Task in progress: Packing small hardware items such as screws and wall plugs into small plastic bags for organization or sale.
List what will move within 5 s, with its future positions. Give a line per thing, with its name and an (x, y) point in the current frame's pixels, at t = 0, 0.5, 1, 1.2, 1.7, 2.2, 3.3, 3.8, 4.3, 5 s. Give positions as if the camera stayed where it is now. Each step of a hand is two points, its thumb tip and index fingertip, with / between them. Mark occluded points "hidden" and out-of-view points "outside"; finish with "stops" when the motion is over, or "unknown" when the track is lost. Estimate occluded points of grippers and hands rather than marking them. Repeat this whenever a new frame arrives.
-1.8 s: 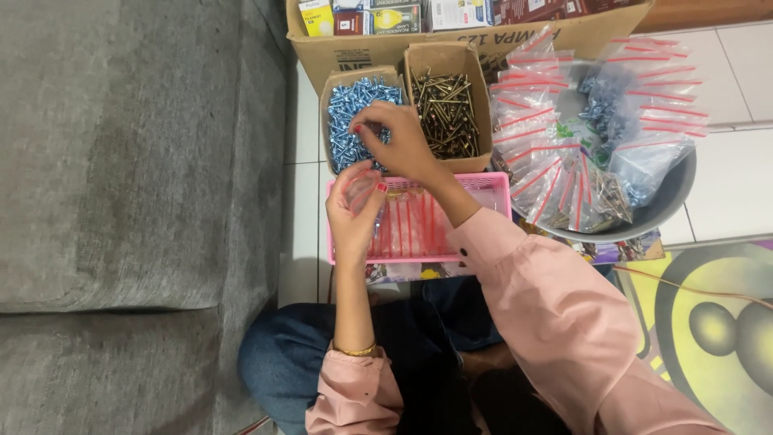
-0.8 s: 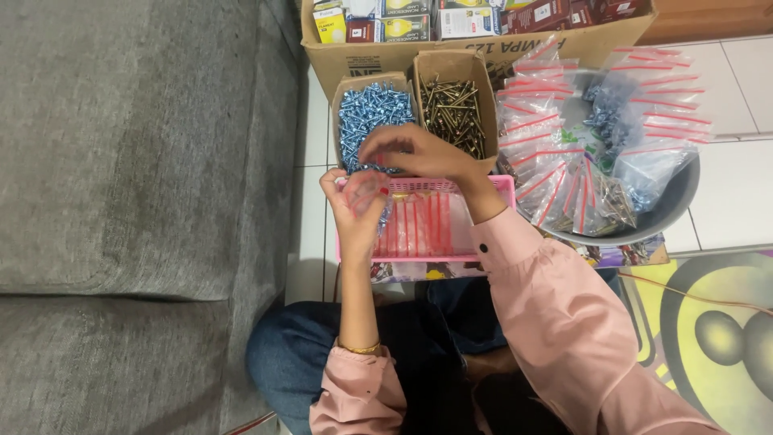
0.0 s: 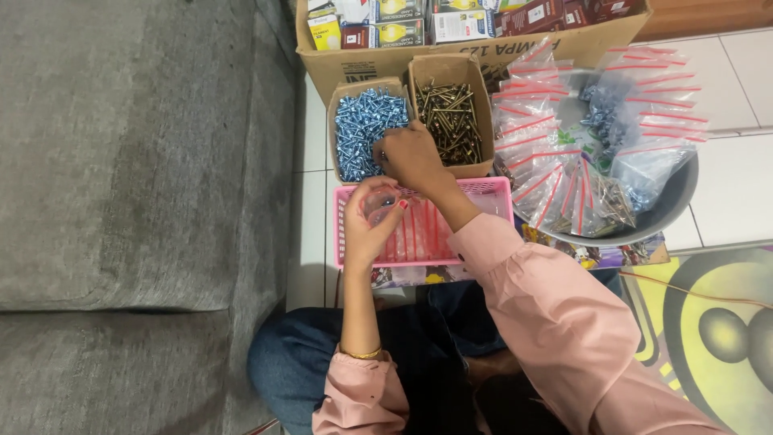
clear zip bag with red seal: (382, 208) (378, 206) (375, 208) (376, 209) (377, 207) (379, 212) (467, 220) (462, 222) (456, 217) (449, 223)
left hand: (407, 199)/(394, 179) (403, 196)/(384, 175) (397, 198)/(381, 175) (400, 198)/(384, 177) (400, 198)/(386, 178) (404, 199)/(381, 168) (439, 211)/(434, 201) (438, 214)/(436, 205) (440, 209)/(436, 202) (428, 205)/(430, 204)
right hand: (387, 160)/(384, 164) (370, 169)/(365, 168) (377, 138)/(374, 131) (390, 164)/(390, 157) (391, 164)/(394, 161) (381, 192)/(371, 187) (503, 189)/(494, 192) (493, 190)/(485, 192) (477, 258)/(480, 251) (464, 203)/(462, 192)

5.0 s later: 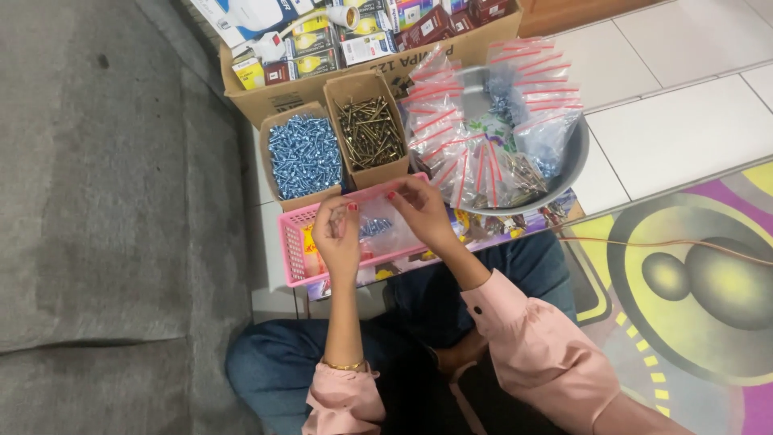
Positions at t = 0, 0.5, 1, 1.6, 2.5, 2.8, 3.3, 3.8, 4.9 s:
clear zip bag with red seal: (379, 217) (383, 223) (385, 225) (382, 224) (382, 228) (384, 230) (388, 223) (394, 218) (483, 62)
left hand: (355, 204)/(356, 203) (376, 208)/(377, 203) (380, 207)/(381, 203) (375, 205)/(374, 204) (382, 208)/(382, 207) (382, 209)/(382, 209) (371, 206)/(379, 205) (368, 206)/(393, 198) (503, 339)/(519, 324)
right hand: (389, 197)/(387, 188) (392, 196)/(394, 192) (384, 206)/(385, 198) (392, 198)/(389, 192) (386, 206)/(385, 200) (387, 206)/(385, 202) (396, 194)/(388, 194) (414, 188)/(403, 193) (485, 60)/(489, 41)

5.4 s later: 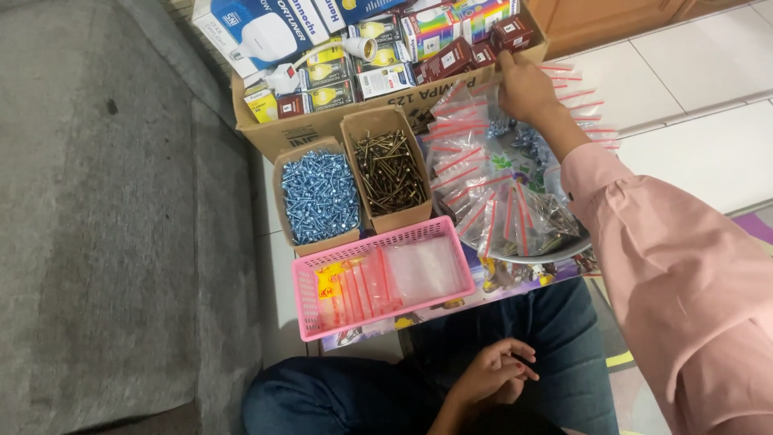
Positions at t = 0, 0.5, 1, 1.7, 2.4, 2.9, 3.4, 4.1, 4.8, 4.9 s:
clear zip bag with red seal: hidden hidden hidden (398, 276) (376, 290) (371, 287) (370, 286) (380, 316) (334, 278) (331, 279)
left hand: (518, 369)/(531, 354) (516, 374)/(528, 352) (522, 371)/(535, 352) (499, 390)/(512, 379) (366, 266)/(380, 255) (377, 266)/(364, 242) (382, 281)/(371, 229) (379, 301)/(378, 250) (337, 268)/(318, 244) (333, 268)/(317, 244)
right hand: (510, 84)/(503, 66) (495, 145)/(483, 141) (459, 106)/(434, 100) (387, 268)/(378, 263) (375, 261)/(361, 262) (374, 261)/(368, 264) (368, 269)/(355, 265) (394, 301)/(388, 303) (313, 186)/(288, 169) (325, 189)/(294, 173)

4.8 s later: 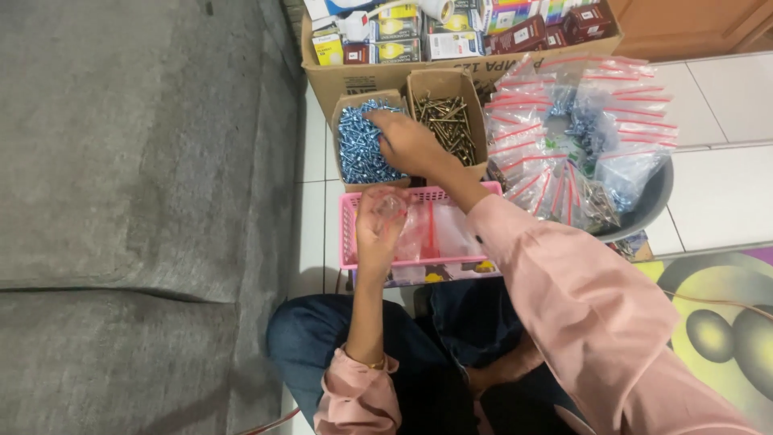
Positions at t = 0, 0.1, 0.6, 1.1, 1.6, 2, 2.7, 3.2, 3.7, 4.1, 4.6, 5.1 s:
small blue screw: hidden hidden hidden hidden hidden hidden hidden hidden hidden hidden (383, 175) (390, 221)
left hand: (405, 212)/(391, 187) (403, 211)/(390, 187) (392, 210)/(388, 183) (402, 216)/(389, 184) (413, 215)/(400, 186) (428, 231)/(413, 191) (416, 214)/(399, 192) (405, 223)/(390, 177) (413, 218)/(398, 192) (415, 212)/(400, 198) stops
right hand: (386, 138)/(367, 118) (390, 147)/(365, 126) (385, 148)/(374, 146) (375, 143)/(370, 141) (392, 209)/(384, 202) (405, 233)/(402, 234) (401, 162)/(396, 170) (391, 171)/(386, 160) (389, 153)/(379, 153) (399, 161)/(382, 151) (383, 181)/(356, 136) (371, 153)/(355, 133)

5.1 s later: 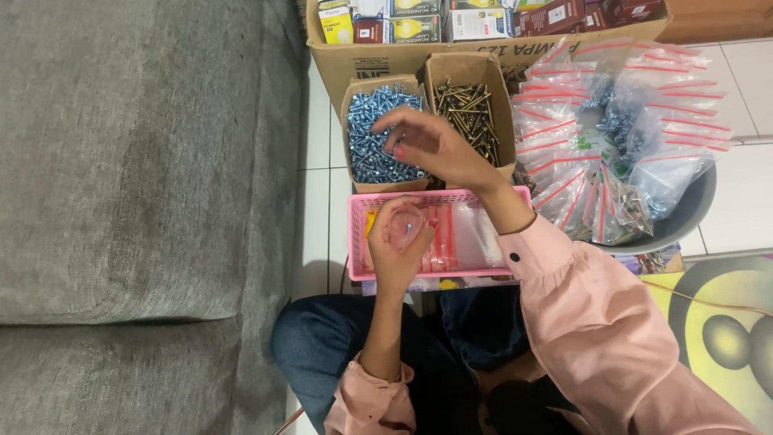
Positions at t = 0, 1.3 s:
clear zip bag with red seal: (408, 228) (392, 231)
left hand: (439, 223)/(422, 203) (416, 220)/(397, 197)
right hand: (393, 153)/(373, 126) (388, 163)/(385, 163)

